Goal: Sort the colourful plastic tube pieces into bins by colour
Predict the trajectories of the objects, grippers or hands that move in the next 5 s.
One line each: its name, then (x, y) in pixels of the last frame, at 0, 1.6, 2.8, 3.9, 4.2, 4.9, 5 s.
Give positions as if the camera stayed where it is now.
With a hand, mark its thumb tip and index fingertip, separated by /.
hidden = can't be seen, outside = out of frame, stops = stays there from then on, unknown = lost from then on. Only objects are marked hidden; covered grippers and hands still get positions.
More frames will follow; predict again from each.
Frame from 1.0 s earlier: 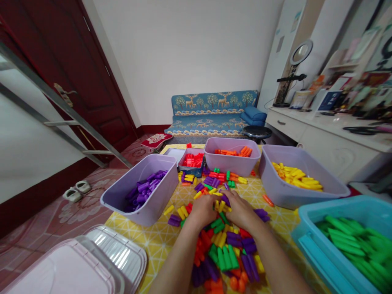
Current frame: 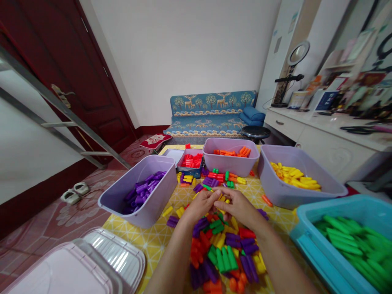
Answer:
left hand: (221, 191)/(217, 207) (214, 209)/(218, 192) unknown
right hand: (214, 201)/(212, 190) (223, 209)/(213, 195) (229, 185)/(228, 183) (211, 255)/(197, 244) (213, 222)/(209, 220) (218, 198)/(219, 203) (218, 199)/(219, 204)

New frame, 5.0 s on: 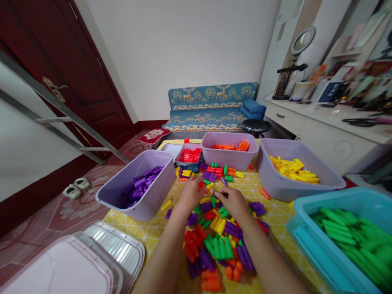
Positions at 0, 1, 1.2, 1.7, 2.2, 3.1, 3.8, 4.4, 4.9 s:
left hand: (203, 188)/(204, 180) (199, 176)/(191, 175) (198, 174)/(192, 171) (207, 184)/(206, 179) (204, 183)/(202, 177) (210, 187)/(203, 172) (204, 182)/(195, 170) (205, 187)/(199, 176) (206, 189)/(202, 176)
right hand: (216, 193)/(217, 197) (217, 195)/(217, 197) (217, 195)/(217, 197) (218, 194)/(217, 195) (211, 178)/(208, 175) (209, 168)/(211, 172) (209, 175)/(212, 169) (245, 170)/(254, 158) (241, 173)/(245, 169)

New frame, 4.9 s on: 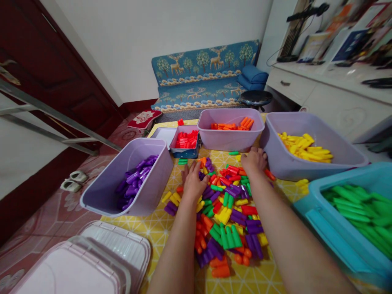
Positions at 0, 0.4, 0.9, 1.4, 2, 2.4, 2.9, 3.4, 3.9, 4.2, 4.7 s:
pile of mixed-colour tube pieces: (224, 212) (224, 216) (225, 217) (225, 220) (227, 221) stops
left hand: (208, 176)/(202, 162) (210, 179)/(216, 170) (200, 169)/(191, 158) (216, 173)/(217, 168) (221, 183)/(220, 170) (221, 183)/(220, 171) (191, 188)/(187, 179) (208, 198)/(204, 186) (220, 185)/(219, 175) (219, 194)/(219, 180) (220, 187)/(217, 185)
right hand: (245, 154)/(249, 149) (224, 162)/(224, 167) (220, 160)/(221, 154) (217, 171)/(214, 167) (252, 170)/(252, 167) (244, 174)/(242, 170) (228, 182)/(227, 173) (231, 181)/(229, 172) (227, 188)/(225, 176) (226, 189)/(223, 175) (230, 190)/(225, 178)

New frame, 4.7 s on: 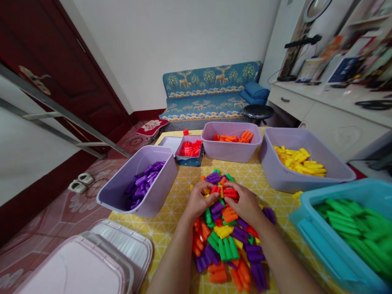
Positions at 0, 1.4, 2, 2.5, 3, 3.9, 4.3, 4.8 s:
red tube piece: (230, 194) (219, 178) hidden hidden hidden hidden hidden hidden
red tube piece: (215, 191) (209, 184) (206, 183) (214, 185) (213, 182) (192, 150) hidden hidden
left hand: (219, 193)/(216, 192) (210, 185)/(212, 187) (205, 182)/(210, 181) (213, 187)/(213, 179) (211, 185)/(210, 183) (189, 151)/(196, 154) (212, 186)/(221, 174) (212, 182)/(217, 176)
right hand: (228, 197)/(224, 185) (223, 176)/(224, 175) (208, 165)/(206, 162) (213, 189)/(212, 185) (232, 179)/(228, 180) (227, 181)/(225, 182) stops

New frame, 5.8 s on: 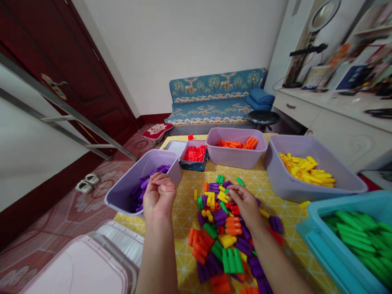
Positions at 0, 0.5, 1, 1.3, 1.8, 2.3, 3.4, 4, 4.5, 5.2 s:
yellow tube piece: (222, 195) (222, 195) (221, 191) (223, 196) (288, 171) hidden hidden hidden hidden hidden
purple tube piece: hidden hidden hidden hidden (256, 201) (256, 201) (251, 200) (225, 196) (222, 196) (146, 168)
left hand: (161, 176)/(151, 179) (222, 199)/(226, 188) (217, 192)/(217, 191) (218, 190)/(219, 194) (218, 191)/(220, 194) (218, 191)/(219, 194) (218, 191)/(220, 194) (228, 201)/(228, 194) (225, 196)/(225, 194) (154, 172)/(136, 164)
right hand: (230, 191)/(229, 189) (231, 190)/(229, 188) (224, 194)/(223, 186) (223, 196)/(221, 192) (291, 173)/(289, 175) (306, 177)/(307, 173) (248, 206)/(243, 196) (225, 202)/(227, 194) (230, 196)/(226, 194) (230, 196)/(226, 195)

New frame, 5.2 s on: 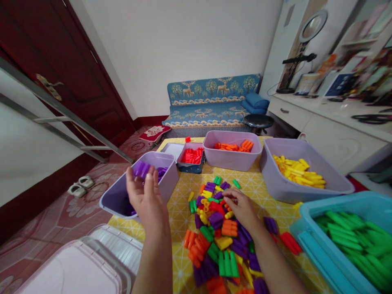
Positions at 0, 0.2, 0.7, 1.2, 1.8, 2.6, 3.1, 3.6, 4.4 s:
orange tube piece: hidden hidden hidden (226, 198) (223, 193) (225, 194) (224, 196) (231, 175) hidden
left hand: (151, 174)/(133, 166) (148, 175)/(126, 173) (216, 196)/(216, 190) (219, 206)/(222, 190) (216, 191)/(217, 190) (221, 200)/(221, 187) (222, 201)/(222, 189) (219, 198)/(221, 193) (222, 204)/(223, 195)
right hand: (226, 198)/(223, 196) (226, 198)/(223, 197) (236, 195)/(232, 187) (230, 204)/(225, 191) (227, 197)/(227, 196) (227, 196)/(227, 194) (227, 198)/(225, 194) (234, 174)/(234, 172) (229, 213)/(223, 199)

